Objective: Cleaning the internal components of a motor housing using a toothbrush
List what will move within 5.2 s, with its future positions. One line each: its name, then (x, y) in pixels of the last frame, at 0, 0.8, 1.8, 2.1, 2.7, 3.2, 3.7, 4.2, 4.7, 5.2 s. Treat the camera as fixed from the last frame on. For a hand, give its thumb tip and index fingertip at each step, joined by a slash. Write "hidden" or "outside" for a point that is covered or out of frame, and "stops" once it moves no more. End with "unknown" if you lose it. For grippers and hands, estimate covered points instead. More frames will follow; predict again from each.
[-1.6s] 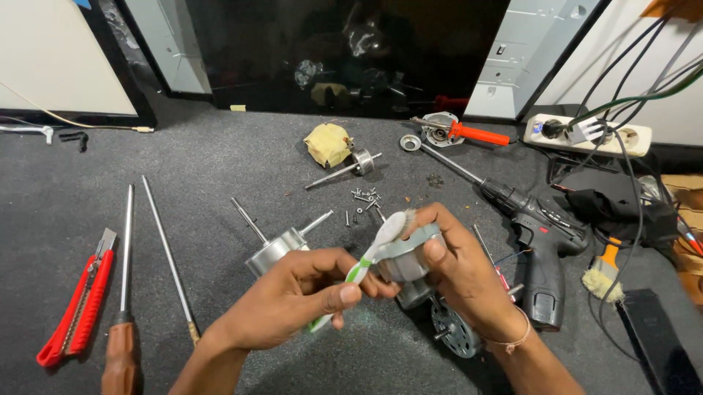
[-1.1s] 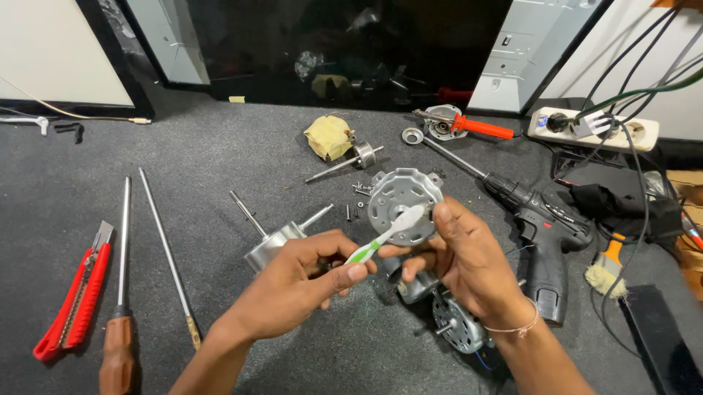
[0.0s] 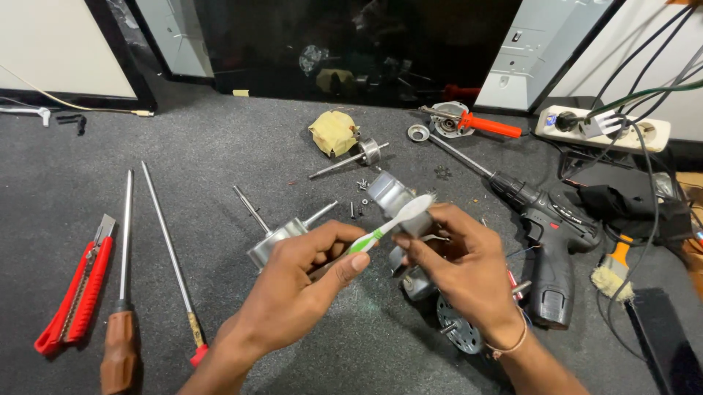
white and green toothbrush: (362, 242) (343, 218) (365, 239) (359, 233) (370, 246) (367, 240) (362, 239) (365, 245) (357, 242) (356, 243)
round slotted metal motor housing cover: (400, 205) (413, 200) (429, 200) (428, 206) (418, 221) (424, 213) (426, 212) (426, 216) stops
left hand: (368, 257)/(377, 250) (346, 237)/(349, 235) (362, 254)/(380, 263) (358, 249)/(373, 256) (368, 260)/(376, 269) (367, 258)/(367, 265) (363, 252)/(349, 273) (364, 256)/(357, 272) (359, 253)/(350, 274) (358, 256)/(351, 279)
right hand: (399, 243)/(411, 230) (405, 234)/(419, 224) (435, 234)/(432, 208) (437, 238)/(434, 210) (417, 243)/(426, 225) (414, 236)/(439, 235) (437, 224)/(446, 228) (434, 228)/(449, 235) (437, 223)/(449, 230) (450, 221)/(426, 204)

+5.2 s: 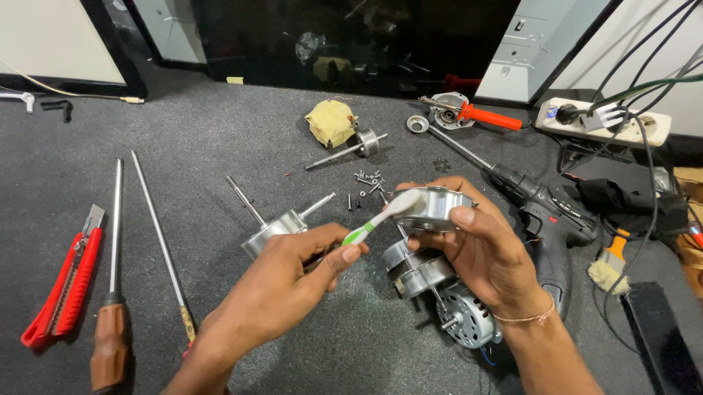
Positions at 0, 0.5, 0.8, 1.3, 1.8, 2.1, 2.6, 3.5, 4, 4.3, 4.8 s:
white and green toothbrush: (356, 236) (356, 238) (355, 246) (359, 246) (355, 253) (360, 250) (351, 245) (363, 240) (367, 247) (359, 240) (357, 228)
round slotted metal motor housing cover: (433, 210) (439, 208) (441, 206) (434, 211) (444, 201) (442, 208) (450, 199) (433, 192) (426, 196) (425, 194) (422, 190)
left hand: (358, 248)/(350, 273) (358, 254)/(370, 272) (358, 261)/(338, 290) (360, 261)/(378, 276) (359, 268)/(373, 293) (361, 263)/(383, 285) (348, 261)/(360, 289) (353, 247)/(376, 277) (363, 260)/(344, 287) (357, 252)/(351, 276) (353, 241)/(348, 254)
right hand: (453, 214)/(427, 196) (480, 189)/(419, 197) (486, 185)/(421, 200) (484, 195)/(420, 225) (490, 188)/(429, 207) (484, 198)/(428, 210) (499, 189)/(432, 203) (484, 179)/(422, 195) (471, 181)/(423, 215) (469, 181)/(434, 214) (461, 188)/(462, 230)

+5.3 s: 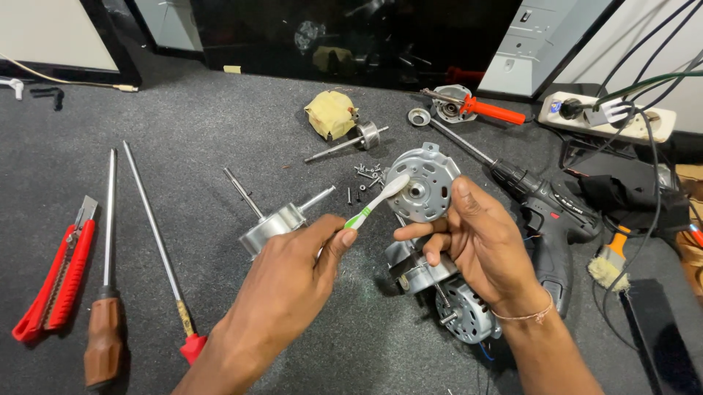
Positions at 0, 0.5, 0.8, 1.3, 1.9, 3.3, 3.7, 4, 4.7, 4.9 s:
white and green toothbrush: (356, 221) (359, 224) (360, 231) (350, 222) (362, 225) (362, 225) (361, 226) (373, 244) (363, 224) (374, 237)
round slotted metal motor housing cover: (422, 184) (417, 188) (420, 186) (423, 183) (420, 185) (414, 193) (408, 204) stops
left hand: (352, 235)/(346, 248) (355, 239)/(349, 240) (359, 245)/(352, 244) (345, 236)/(337, 245) (359, 242)/(352, 246) (360, 245)/(346, 252) (361, 247)/(345, 251) (370, 260)/(354, 260) (358, 241)/(345, 239) (368, 254)/(353, 254)
right hand: (458, 187)/(461, 223) (451, 189)/(441, 214) (449, 189)/(447, 213) (451, 189)/(450, 209) (450, 191)/(437, 206) (446, 194)/(444, 215) (446, 193)/(433, 218) (448, 193)/(433, 222) (449, 192)/(427, 218) (450, 191)/(431, 216)

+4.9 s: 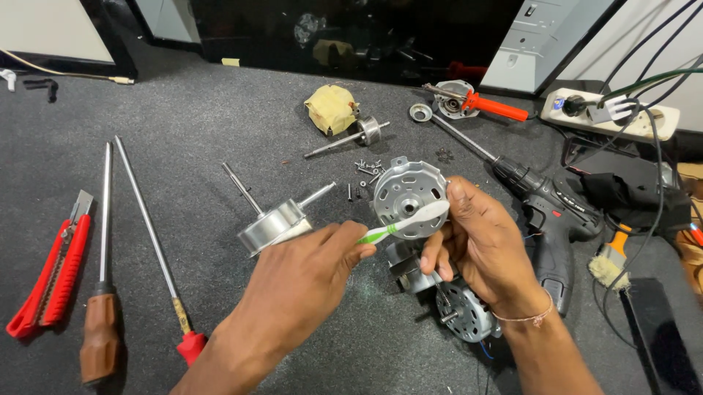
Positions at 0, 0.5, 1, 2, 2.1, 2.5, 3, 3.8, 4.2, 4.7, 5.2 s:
white and green toothbrush: (376, 235) (367, 228) (369, 230) (368, 233) (366, 233) (365, 231) (363, 231) (358, 223) (353, 216) (355, 224) (358, 222)
round slotted metal motor housing cover: (411, 200) (415, 188) (417, 185) (428, 178) (429, 177) (430, 177) (432, 176) (429, 181) (424, 188) (430, 183) (430, 184)
left hand: (369, 251)/(354, 251) (362, 248)/(349, 246) (364, 246)/(349, 243) (360, 247)/(344, 245) (359, 248)/(345, 245) (360, 250)/(346, 248) (357, 246)/(344, 246) (355, 242)/(340, 239) (348, 236)/(335, 231) (352, 240)/(337, 237) (355, 240)/(337, 239)
right hand: (453, 188)/(433, 214) (454, 189)/(440, 202) (457, 188)/(441, 199) (469, 183)/(450, 193) (471, 182)/(449, 193) (473, 181)/(454, 193) (478, 179)/(450, 183) (449, 196)/(440, 185) (436, 205)/(442, 197) (441, 200)/(445, 193) (441, 199)/(443, 192)

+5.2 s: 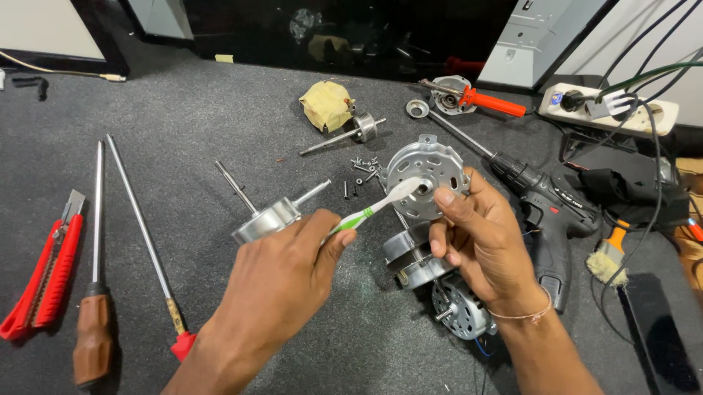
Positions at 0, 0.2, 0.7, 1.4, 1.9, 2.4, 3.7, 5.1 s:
round slotted metal motor housing cover: (425, 181) (423, 183) (426, 182) (417, 195) (414, 199) (419, 195) (427, 185) (429, 183)
left hand: (349, 239)/(331, 238) (348, 237)/(329, 239) (348, 235)/(329, 238) (345, 237)/(328, 250) (344, 236)/(321, 252) (342, 237)/(317, 253) (349, 237)/(326, 252) (349, 236)/(320, 255)
right hand: (437, 197)/(439, 189) (435, 198)/(433, 187) (440, 196)/(439, 191) (441, 194)/(437, 202) (438, 196)/(435, 206) (446, 189)/(442, 207) (461, 179)/(455, 197) (465, 178)/(461, 193)

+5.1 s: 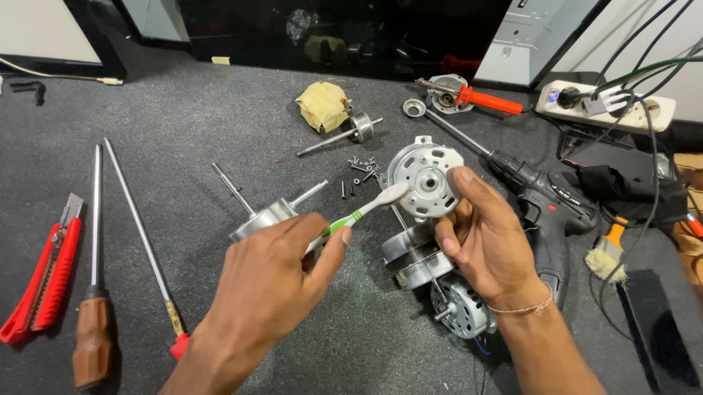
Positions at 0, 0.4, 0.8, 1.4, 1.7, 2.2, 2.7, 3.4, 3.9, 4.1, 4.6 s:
white and green toothbrush: (344, 223) (343, 220) (344, 221) (345, 225) (345, 225) (346, 228) (345, 225) (344, 222) (347, 227) (348, 230) (358, 240)
left hand: (345, 235)/(317, 254) (344, 233)/(324, 249) (345, 233)/(325, 247) (347, 238)/(321, 254) (347, 237)/(323, 250) (351, 241)/(324, 255) (349, 238)/(323, 252) (349, 236)/(324, 250) (350, 241)/(322, 260) (352, 244)/(322, 264) (357, 251)/(324, 282)
right hand: (461, 176)/(457, 191) (461, 176)/(459, 192) (459, 176)/(458, 193) (457, 177)/(451, 190) (457, 176)/(451, 191) (455, 177)/(449, 192) (440, 186)/(442, 192) (423, 197)/(430, 192) (417, 202)/(428, 198) stops

